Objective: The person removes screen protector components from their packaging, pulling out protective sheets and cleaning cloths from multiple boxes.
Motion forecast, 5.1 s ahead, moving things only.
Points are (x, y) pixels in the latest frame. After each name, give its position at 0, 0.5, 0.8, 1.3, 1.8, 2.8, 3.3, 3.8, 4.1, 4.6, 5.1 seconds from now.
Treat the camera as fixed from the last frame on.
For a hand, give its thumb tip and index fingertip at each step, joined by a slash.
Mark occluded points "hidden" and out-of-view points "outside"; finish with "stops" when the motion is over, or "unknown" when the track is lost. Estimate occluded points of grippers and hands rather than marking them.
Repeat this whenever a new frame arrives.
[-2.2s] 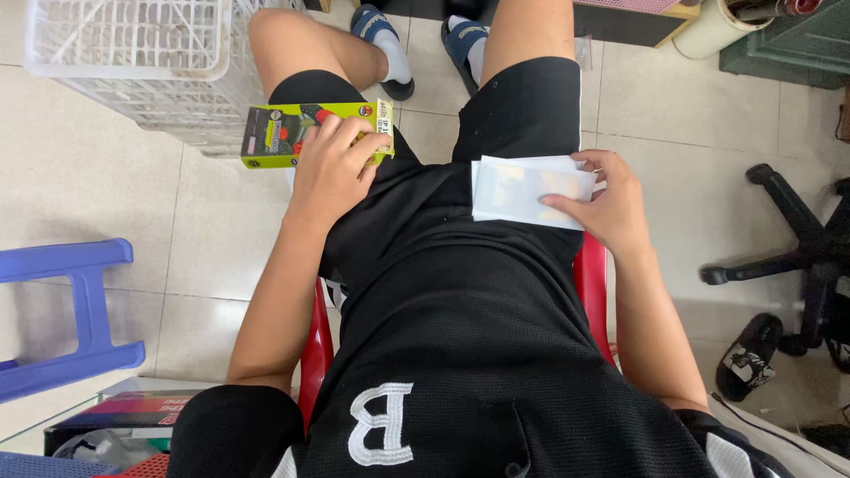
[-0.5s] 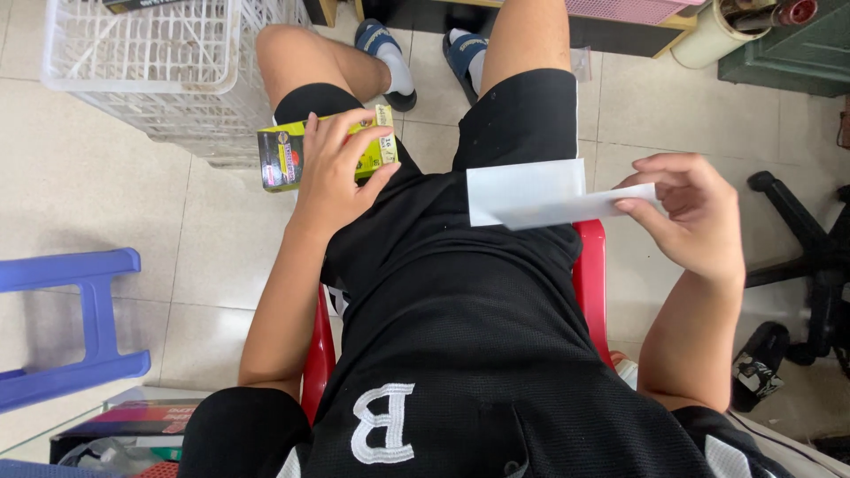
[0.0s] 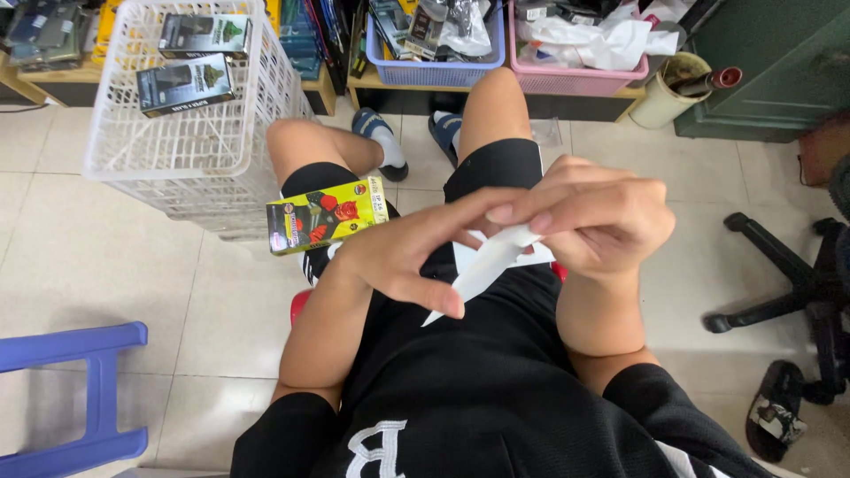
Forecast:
white protective sleeve: (483, 270) (463, 249) (467, 247) (467, 244) (465, 233) (465, 236) (452, 214) (470, 214) (381, 146) (366, 136) (458, 190)
yellow tiger-print glass screen protector: hidden hidden hidden hidden hidden hidden (644, 191) (497, 240) (440, 174) (423, 163) (490, 217)
left hand: (467, 306)/(522, 197) (484, 291)/(496, 264) (481, 290)/(516, 226) (484, 288)/(515, 226) (481, 281)/(513, 218) (475, 278)/(500, 227) (467, 256)/(492, 197) (459, 250)/(528, 203) (384, 177)/(468, 170) (367, 149)/(428, 130) (447, 200)/(501, 212)
right hand: (524, 223)/(547, 214) (480, 212)/(513, 189) (493, 212)/(527, 186) (497, 210)/(528, 192) (501, 225)/(518, 190) (509, 221)/(517, 205) (761, 183)/(745, 179) (542, 191)/(548, 182) (491, 253)/(505, 174) (424, 319)/(387, 241) (570, 129)/(512, 87)

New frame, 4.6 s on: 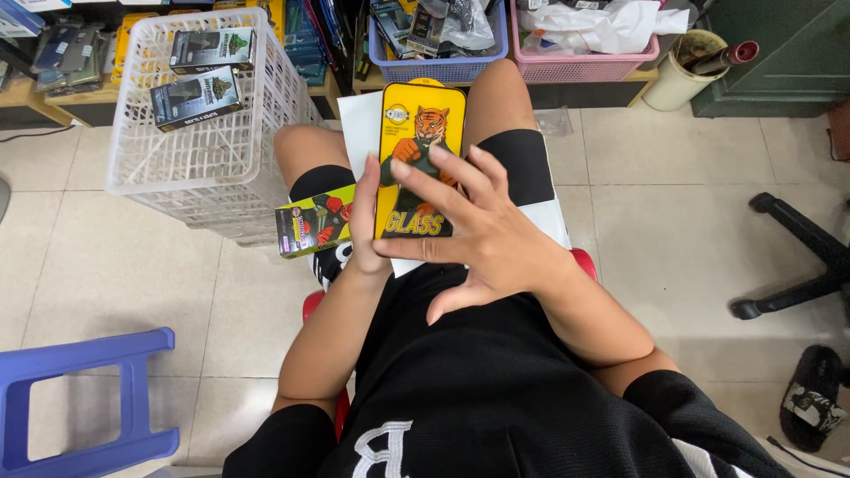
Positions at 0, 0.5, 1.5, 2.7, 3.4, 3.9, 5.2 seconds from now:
yellow-green screen protector box: (325, 220) (325, 220) (325, 220) (325, 220) (325, 220) (335, 221) (304, 211)
white protective sleeve: (363, 146) (454, 194) (473, 196) (445, 208) (439, 210) (495, 206) (458, 244)
yellow tiger-print glass screen protector: (420, 170) (487, 219) (644, 169) (521, 171) hidden hidden hidden
left hand: (364, 159)/(423, 137) (441, 204)/(500, 214) (446, 197)/(434, 172) (446, 203)/(440, 191) (445, 203)/(438, 189) (413, 251)/(406, 201) (309, 219)/(282, 211)
right hand: (423, 323)/(384, 247) (555, 127)/(502, 90) (697, 177)/(733, 151) (552, 174)/(603, 144) (466, 244)/(447, 191) (531, 193)/(520, 172) (485, 227)/(494, 220)

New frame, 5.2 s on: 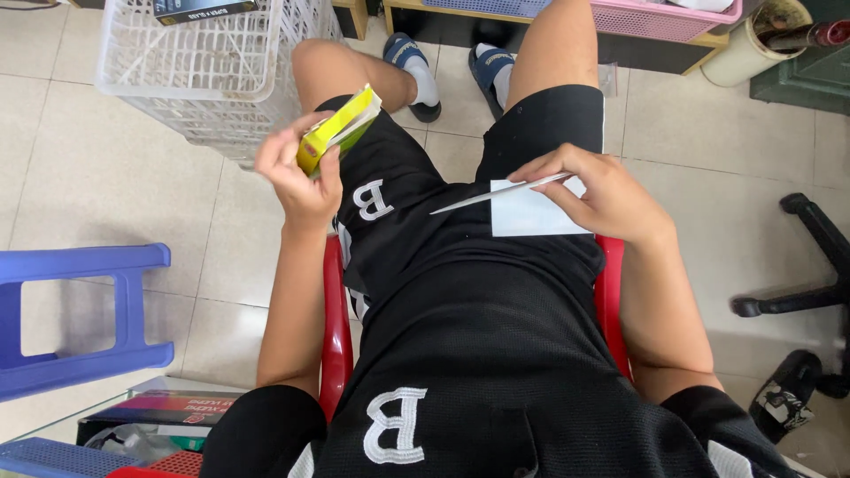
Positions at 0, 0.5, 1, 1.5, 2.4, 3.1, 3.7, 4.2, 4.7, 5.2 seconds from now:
yellow-green screen protector box: (337, 130) (373, 156) (379, 163) (384, 175) (357, 156) (365, 161) stops
white protective sleeve: (502, 193) (438, 185) (437, 171) (400, 179) hidden hidden hidden hidden hidden hidden
white protective sleeve: (534, 211) (534, 211) (534, 211) (534, 211) (552, 196) (537, 216) (545, 240) (541, 238) (543, 235) (520, 237)
left hand: (336, 139)/(307, 125) (349, 177)/(358, 165) (351, 178)/(335, 170) (379, 183)/(345, 167) (403, 183)/(407, 154) (546, 249)/(608, 181) (552, 274)/(612, 198) (542, 270)/(604, 198) (536, 275)/(593, 208) (499, 270)/(561, 221)
right hand: (537, 178)/(549, 172) (490, 174)/(489, 176) (491, 159)/(499, 158) (453, 222)/(422, 160) (606, 178)/(611, 167) (584, 158)/(626, 152) (588, 198)/(623, 176) (581, 200)/(625, 187) (571, 214)/(589, 183) (590, 221)/(588, 198)

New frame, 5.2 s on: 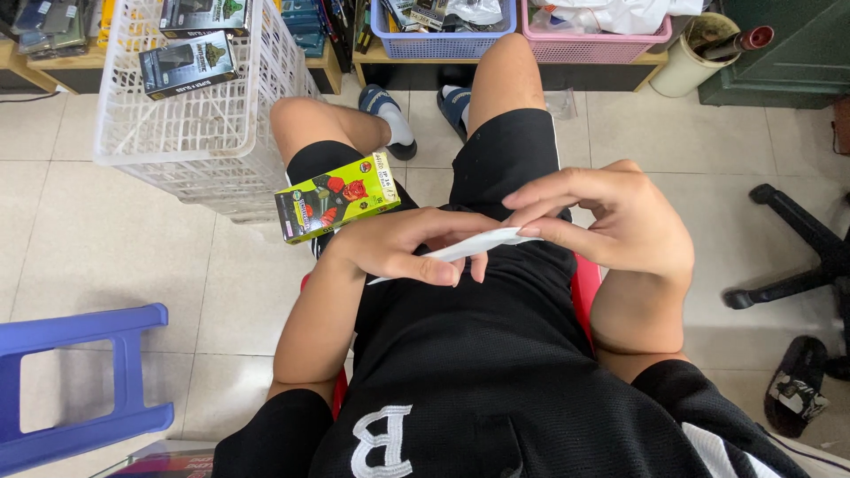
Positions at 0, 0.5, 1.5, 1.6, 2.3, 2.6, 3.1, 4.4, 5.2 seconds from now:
white protective sleeve: (465, 248) (465, 249) (487, 203) (473, 197) (391, 140) (425, 143) (448, 171) (458, 192) (450, 195)
white-backed glass screen protector: hidden hidden (509, 230) (503, 227) (444, 181) (466, 192) (489, 201) (562, 152) hidden
left hand: (454, 282)/(508, 234) (456, 283)/(512, 244) (476, 231)/(543, 186) (469, 236)/(541, 191) (386, 157)/(463, 139) (419, 160)/(475, 150) (442, 189)/(508, 193) (469, 191)/(468, 170) (461, 187)/(458, 152)
right hand: (528, 229)/(522, 209) (510, 246)/(539, 216) (574, 176)/(575, 163) (542, 163)/(547, 160) (451, 331)/(408, 249) (493, 283)/(431, 188) (503, 178)/(502, 130) (580, 158)/(646, 113) (476, 215)/(472, 169)

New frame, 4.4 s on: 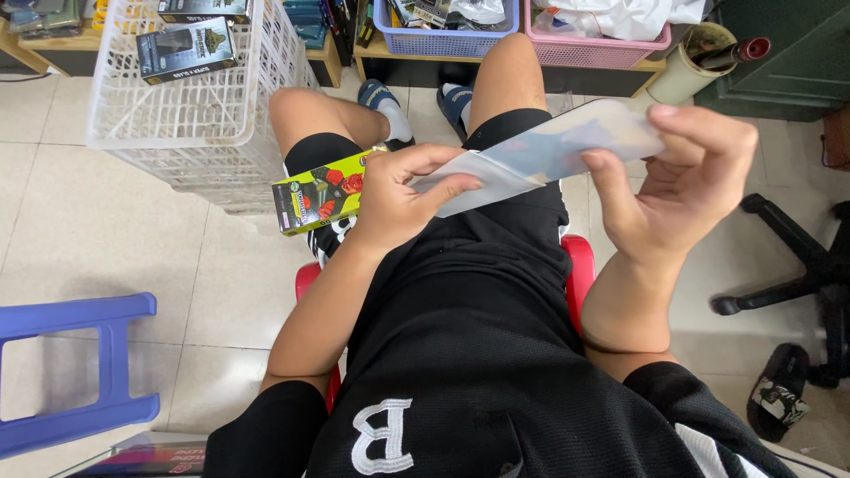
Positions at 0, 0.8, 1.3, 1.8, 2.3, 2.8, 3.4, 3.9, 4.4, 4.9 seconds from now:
yellow-green screen protector box: (325, 193) (325, 193) (333, 189) (335, 175) (364, 182) (374, 198) (370, 201) stops
white protective sleeve: (462, 183) (455, 186) (480, 205) (469, 183) (441, 184) (399, 196) (374, 207) hidden hidden hidden
left hand: (473, 182)/(472, 160) (465, 178)/(464, 142) (394, 220)/(382, 165) (351, 174)/(331, 141) (350, 198)/(348, 191) (371, 207)/(351, 192) (353, 209)/(321, 192) (352, 204)/(344, 195) (349, 199)/(351, 197) (342, 202)/(334, 206)
right hand: (593, 150)/(663, 105) (480, 207)/(478, 160) (511, 191)/(511, 182) (510, 172)/(513, 166) (504, 163)/(507, 164) (431, 197)/(414, 168) (402, 227)/(389, 198) (411, 200)/(393, 189) (398, 198)/(386, 177) (386, 200)/(377, 186)

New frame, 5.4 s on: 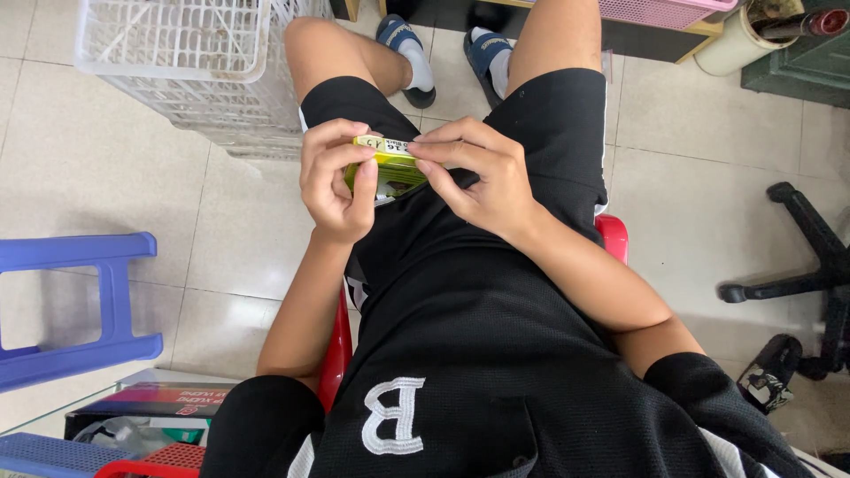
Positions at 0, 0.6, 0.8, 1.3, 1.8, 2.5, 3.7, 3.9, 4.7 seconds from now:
yellow-green screen protector box: (388, 162) (384, 159) (382, 165) (417, 142) (461, 94) outside hidden hidden hidden
left hand: (368, 162)/(363, 149) (363, 166)/(360, 155) (361, 158)/(340, 129) (401, 129)/(407, 72) (454, 131)/(438, 70) outside outside outside (441, 31)/(436, 28)
right hand: (420, 164)/(412, 147) (412, 179)/(401, 162) (406, 204)/(399, 170) (414, 202)/(415, 139) (462, 116)/(479, 63) outside unknown

